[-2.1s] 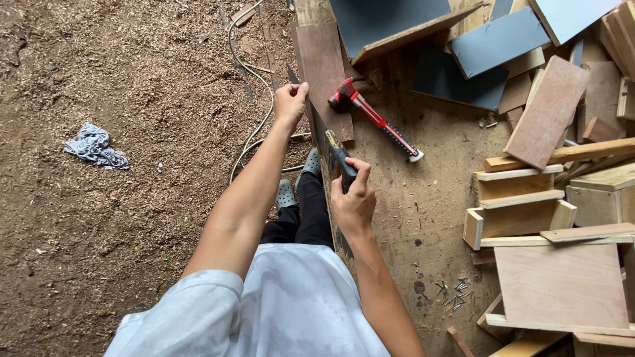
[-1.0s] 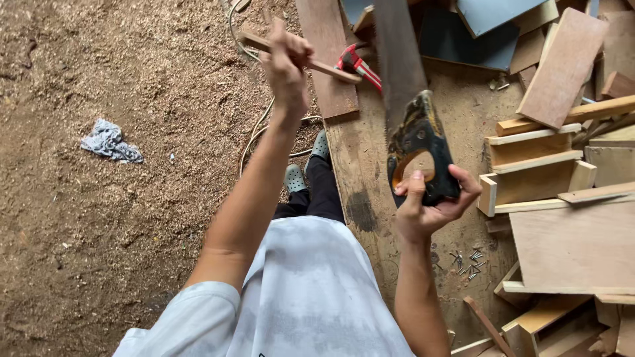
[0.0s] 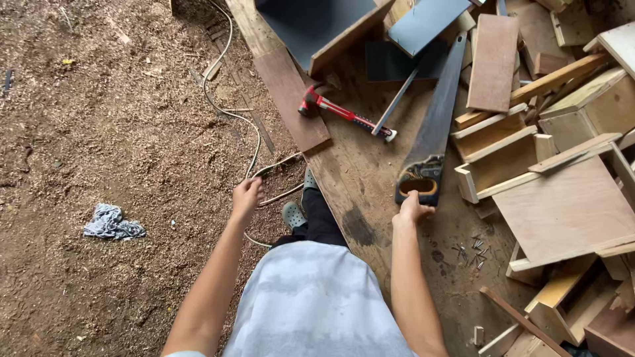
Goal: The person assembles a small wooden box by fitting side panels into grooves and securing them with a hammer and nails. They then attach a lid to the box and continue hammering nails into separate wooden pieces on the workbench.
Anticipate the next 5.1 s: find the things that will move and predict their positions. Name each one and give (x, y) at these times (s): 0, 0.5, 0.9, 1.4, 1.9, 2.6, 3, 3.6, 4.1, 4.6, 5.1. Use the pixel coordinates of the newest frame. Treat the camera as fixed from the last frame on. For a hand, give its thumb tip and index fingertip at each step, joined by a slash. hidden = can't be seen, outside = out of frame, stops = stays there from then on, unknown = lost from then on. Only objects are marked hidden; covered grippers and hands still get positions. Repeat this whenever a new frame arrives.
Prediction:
red claw hammer: (344, 113) (344, 113) (344, 113) (344, 113) (344, 113) (344, 113) (340, 127) (371, 109) (346, 80) (333, 79) (328, 85)
gray and brown divider panel: (292, 101) (292, 101) (268, 96) (272, 57) (302, 43) (319, 3) stops
gray-lined plywood box: (322, 28) (322, 28) (322, 28) (322, 28) (335, 29) (323, 16) (318, 5) outside (300, 3) stops
left hand: (259, 180)/(262, 181) (234, 151)/(241, 156) (268, 90)/(261, 95) (273, 15)/(278, 19) outside outside (330, 54)/(333, 41) (332, 9)/outside outside outside outside
right hand: (410, 193)/(434, 208) (305, 147)/(311, 132) (279, 98)/(291, 82) (260, 89)/(284, 65) (306, 32)/(311, 42) (376, 88)/(382, 86) (344, 137)/(348, 126) (362, 105)/(365, 112) (343, 79)/(339, 88) (328, 83)/(337, 89) (326, 87)/(323, 92)

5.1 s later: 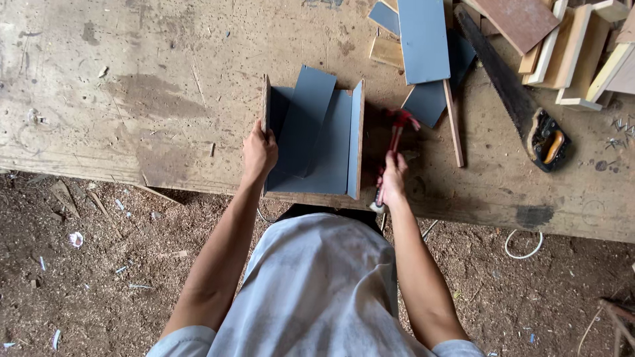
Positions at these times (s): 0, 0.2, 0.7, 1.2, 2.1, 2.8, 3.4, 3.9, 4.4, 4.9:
red claw hammer: (390, 155) (410, 169) (369, 181) (382, 194) (385, 164) (392, 149) (416, 155) stops
gray and brown divider panel: (306, 120) (306, 120) (306, 120) (306, 120) (306, 120) (306, 120) (306, 120) (328, 105) (319, 109) (326, 115)
gray-lined plywood box: (314, 139) (316, 141) (311, 136) (307, 124) (314, 129) (322, 132) (325, 134) (332, 122) stops
left hand: (268, 132)/(261, 124) (272, 132)/(269, 129) (269, 141)/(270, 142) (263, 139)/(266, 139) (270, 142)/(265, 137) (278, 135)/(270, 117) (280, 132)/(277, 134) (288, 132)/(279, 116) (290, 134)/(281, 120) (290, 128)/(279, 117)
right hand: (389, 156)/(386, 159) (406, 168)/(406, 173) (367, 182)/(372, 181) (374, 187)/(370, 193) (380, 164)/(377, 161) (386, 157)/(387, 152) (356, 147)/(359, 136) (310, 133)/(344, 120) (318, 134)/(326, 120) (319, 135)/(326, 134)

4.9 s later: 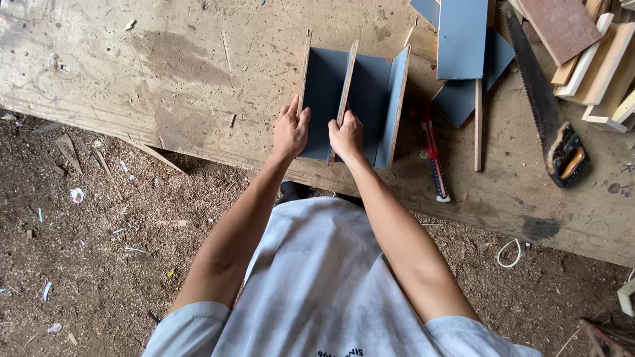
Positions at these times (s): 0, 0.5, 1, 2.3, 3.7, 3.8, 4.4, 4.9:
gray and brown divider panel: (344, 99) (340, 97) (346, 99) (332, 98) (333, 104) (334, 100) (330, 102) (284, 63)
gray-lined plywood box: (354, 106) (356, 106) (354, 111) (354, 111) (354, 111) (354, 111) (345, 116) (338, 117)
left hand: (306, 108)/(295, 94) (309, 111)/(300, 96) (312, 109)/(297, 86) (340, 123)/(327, 123) (343, 143)/(328, 130) (339, 136)/(324, 119) (330, 130)/(321, 118) (278, 92)/(280, 93)
right hand: (334, 119)/(341, 119) (334, 119)/(339, 120) (339, 119)/(343, 118) (343, 107)/(348, 90) (368, 96)/(375, 83) (408, 86)/(423, 75) (378, 112)/(384, 109) (372, 128)/(380, 127)

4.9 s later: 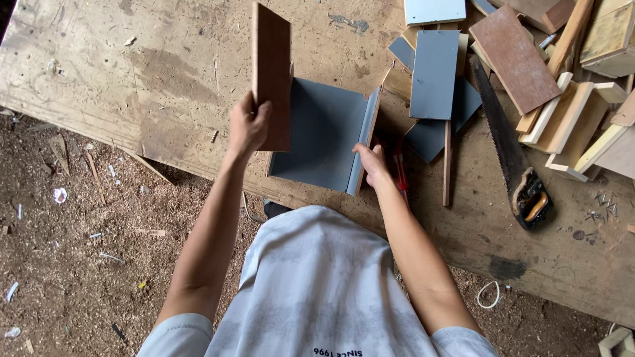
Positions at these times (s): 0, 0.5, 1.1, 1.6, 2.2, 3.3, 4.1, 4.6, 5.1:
gray and brown divider panel: (271, 77) (318, 111) (319, 113) (327, 88) (348, 87) (319, 122) (298, 104) (313, 108) (312, 109)
gray-lined plywood box: (323, 135) (332, 135) (329, 135) (346, 103) (348, 105) (318, 135) (320, 125) (316, 129) (298, 139)
left hand: (266, 104)/(267, 105) (305, 130)/(301, 132) (308, 138)/(300, 139) (310, 121)/(305, 122) (319, 114)/(319, 107) (309, 127)/(311, 115) (297, 124)/(296, 115) (306, 124)/(306, 112) (306, 119)/(309, 107)
right hand: (355, 148)/(364, 149) (361, 152)/(367, 153) (365, 130)/(373, 127) (363, 123)/(388, 104) (396, 150)/(407, 127) (339, 158)/(358, 135) (346, 145)/(361, 130) (333, 150)/(351, 132) (334, 134)/(354, 98)

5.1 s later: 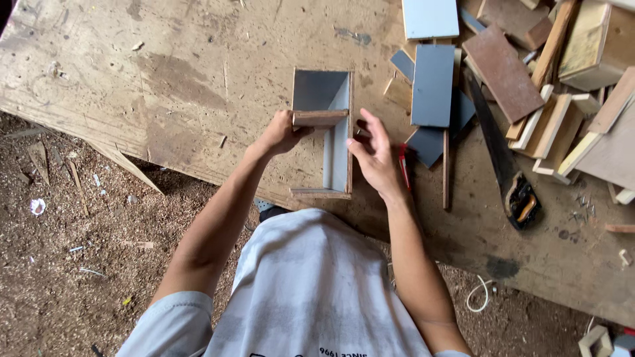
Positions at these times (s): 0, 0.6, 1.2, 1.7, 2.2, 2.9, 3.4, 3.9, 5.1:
gray-lined plywood box: (333, 134) (333, 134) (333, 134) (333, 134) (333, 134) (333, 134) (329, 138) (331, 137) (314, 139)
left hand: (311, 128)/(314, 118) (314, 140)/(319, 122) (325, 138)/(329, 115) (322, 135)/(323, 100) (371, 21)/outside (333, 113)/(329, 85) (331, 137)/(334, 109) (329, 128)/(321, 129) (281, 138)/(286, 132)
right hand: (346, 138)/(362, 107) (343, 129)/(344, 114) (339, 141)/(365, 95) (355, 128)/(369, 100) (388, 74)/(406, 10) (369, 105)/(360, 89) (362, 136)/(348, 136) (329, 155)/(325, 153) (361, 144)/(377, 156)

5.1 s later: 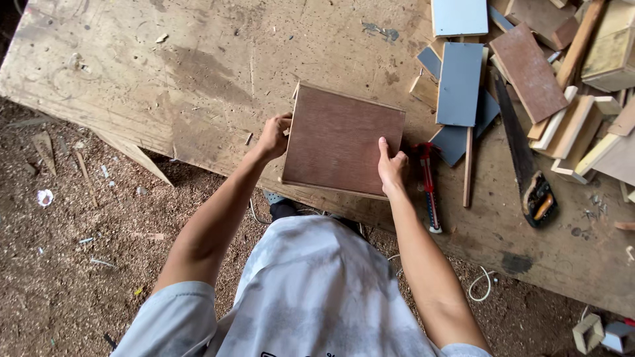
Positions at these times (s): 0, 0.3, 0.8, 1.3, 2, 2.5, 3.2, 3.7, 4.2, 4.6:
gray-lined plywood box: (344, 141) (353, 143) (352, 150) (357, 151) (357, 151) (359, 150) (363, 146) (368, 144) (370, 143) (373, 141)
left hand: (302, 135)/(309, 129) (304, 137)/(310, 131) (303, 135)/(306, 129) (302, 134)/(306, 131) (293, 136)/(299, 130) (287, 127)/(291, 121) (296, 125)/(295, 121) (303, 116)/(302, 112) (306, 113)/(303, 109) (306, 110)/(304, 106)
right hand: (383, 141)/(397, 152) (395, 147)/(396, 165) (402, 163)/(409, 143) (400, 158)/(402, 145) (396, 160)/(395, 149) (406, 154)/(403, 151) (400, 144)/(396, 165) (403, 146)/(401, 166) (406, 146)/(402, 167) (405, 143)/(398, 156)

